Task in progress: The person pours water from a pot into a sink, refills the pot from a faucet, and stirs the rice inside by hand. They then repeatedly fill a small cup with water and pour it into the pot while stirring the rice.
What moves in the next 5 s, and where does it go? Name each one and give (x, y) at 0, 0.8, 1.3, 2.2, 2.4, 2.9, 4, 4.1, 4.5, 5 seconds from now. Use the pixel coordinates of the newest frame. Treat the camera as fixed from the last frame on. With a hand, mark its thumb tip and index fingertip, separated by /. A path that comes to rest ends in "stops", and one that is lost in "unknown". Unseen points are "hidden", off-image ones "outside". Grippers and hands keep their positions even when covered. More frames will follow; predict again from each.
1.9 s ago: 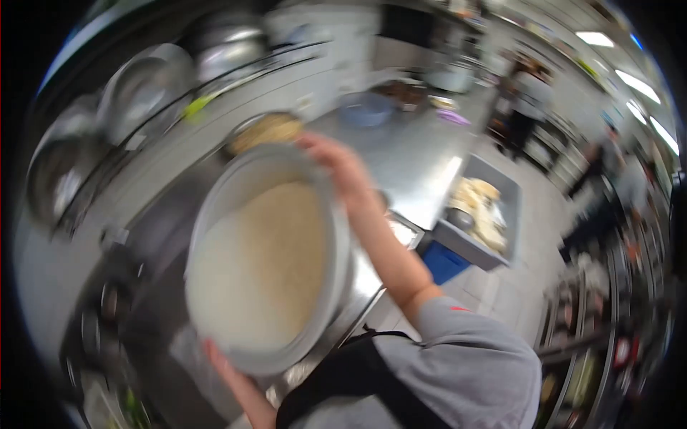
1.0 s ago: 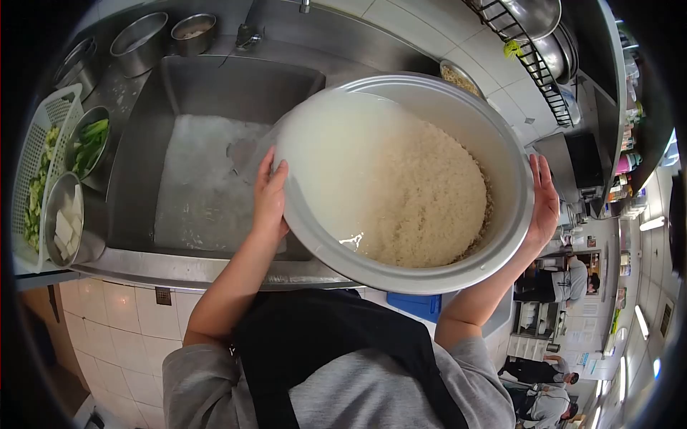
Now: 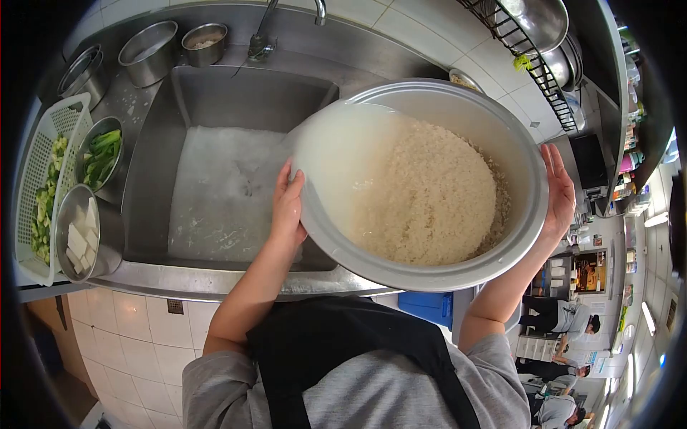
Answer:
large gray rice cooker pot: (419, 183) (421, 177) (422, 177) (451, 179) (450, 189) (435, 192) (412, 155) (409, 143) (393, 108) (382, 97)
right hand: (562, 173)/(551, 145) (566, 161)/(553, 136) (566, 158)/(553, 134) (559, 191)/(553, 173) (533, 225)/(532, 210) (474, 247)/(482, 235) (460, 207)/(477, 195) (460, 196)/(476, 184) (459, 155)/(470, 143) (445, 149)/(460, 137)

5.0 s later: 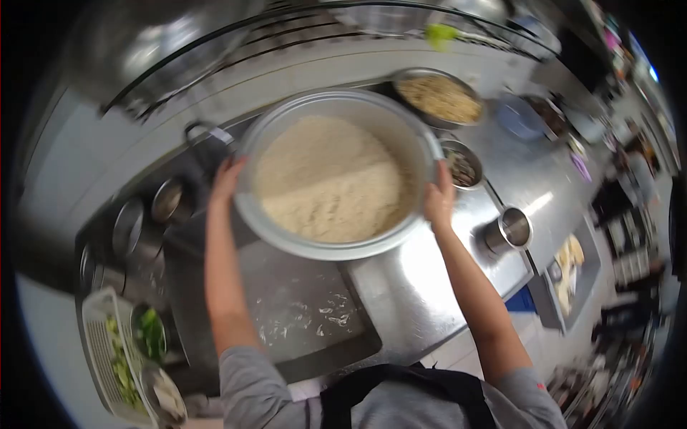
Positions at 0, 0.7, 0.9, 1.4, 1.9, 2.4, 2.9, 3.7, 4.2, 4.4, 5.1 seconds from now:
large gray rice cooker pot: (338, 174) (336, 168) (337, 172) (344, 199) (333, 191) (336, 188) (335, 188) (339, 219) (341, 187) (346, 181) (345, 189)
left hand: (237, 157)/(236, 155) (233, 181)/(229, 177) (228, 154)/(233, 152) (250, 218)/(234, 202) (231, 211)/(235, 203) (239, 179)/(244, 171) (229, 177)/(231, 175) (267, 269)/(235, 253) (243, 200)/(228, 181) (249, 184)/(238, 162) (244, 188)/(235, 174)
right hand: (431, 185)/(441, 159) (427, 186)/(438, 164) (428, 183)/(440, 160) (438, 175)/(440, 150) (431, 168)/(432, 147) (434, 170)/(435, 147) (435, 170)/(434, 147) (413, 145)/(405, 126) (427, 148)/(427, 138) (434, 167)/(446, 151) (430, 174)/(444, 146)

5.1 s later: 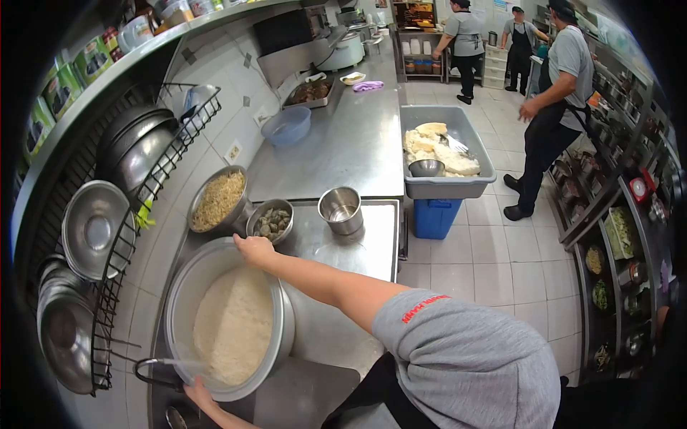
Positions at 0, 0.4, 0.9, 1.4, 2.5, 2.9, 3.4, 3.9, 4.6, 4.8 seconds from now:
large gray rice cooker pot: (228, 319) (227, 326) (224, 331) (222, 334) (222, 339) (224, 335) (230, 327) (226, 336) stops
left hand: (194, 373)/(183, 370) (202, 385)/(191, 382) stops
right hand: (248, 257)/(236, 233) (244, 256)/(234, 241) (238, 262)/(227, 241) (234, 262)/(224, 255) (263, 372)/(247, 383) (261, 330)/(243, 331) (276, 335)/(256, 336) (277, 337)/(262, 336) (270, 329)/(258, 327) (259, 341)/(255, 337)

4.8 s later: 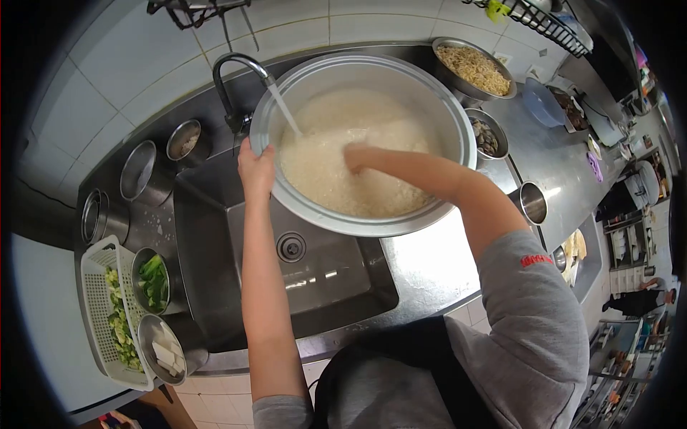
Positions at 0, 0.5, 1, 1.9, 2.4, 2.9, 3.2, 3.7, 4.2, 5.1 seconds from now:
right hand: (357, 177)/(356, 170) (393, 170)/(375, 153) (387, 163)/(399, 128) (329, 167)/(322, 162) (361, 128)/(362, 106) (367, 201)/(346, 174) (316, 164)/(293, 154) (361, 111)/(375, 99) (387, 213)/(386, 190) (361, 125)/(363, 103)

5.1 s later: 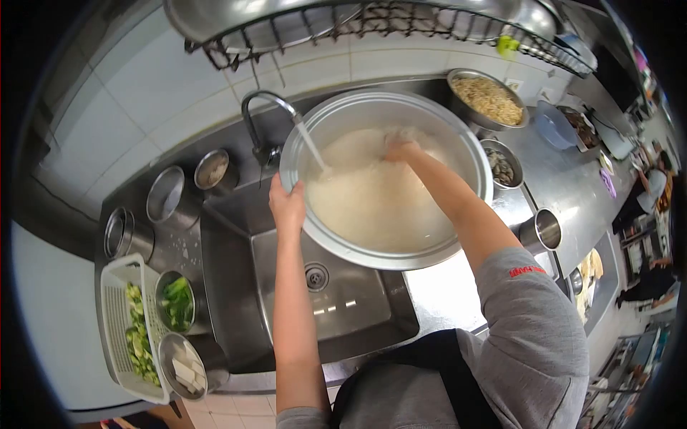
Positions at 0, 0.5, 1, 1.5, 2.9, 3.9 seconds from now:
right hand: (382, 160)/(384, 138) (357, 228)/(338, 201) (321, 171)/(327, 159) (348, 216)/(333, 204) (387, 158)/(400, 138) (354, 179)/(356, 166)

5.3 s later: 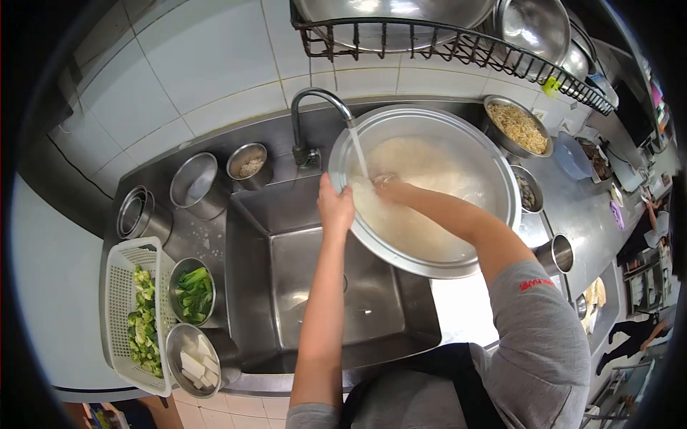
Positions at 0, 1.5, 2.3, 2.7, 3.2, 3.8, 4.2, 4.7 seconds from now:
right hand: (379, 190)/(377, 183) (387, 177)/(389, 174) (422, 233)/(424, 230) (387, 227)/(382, 212) (422, 170)/(422, 158) (420, 249)/(424, 243) (381, 228)/(386, 206) (392, 191)/(389, 179)

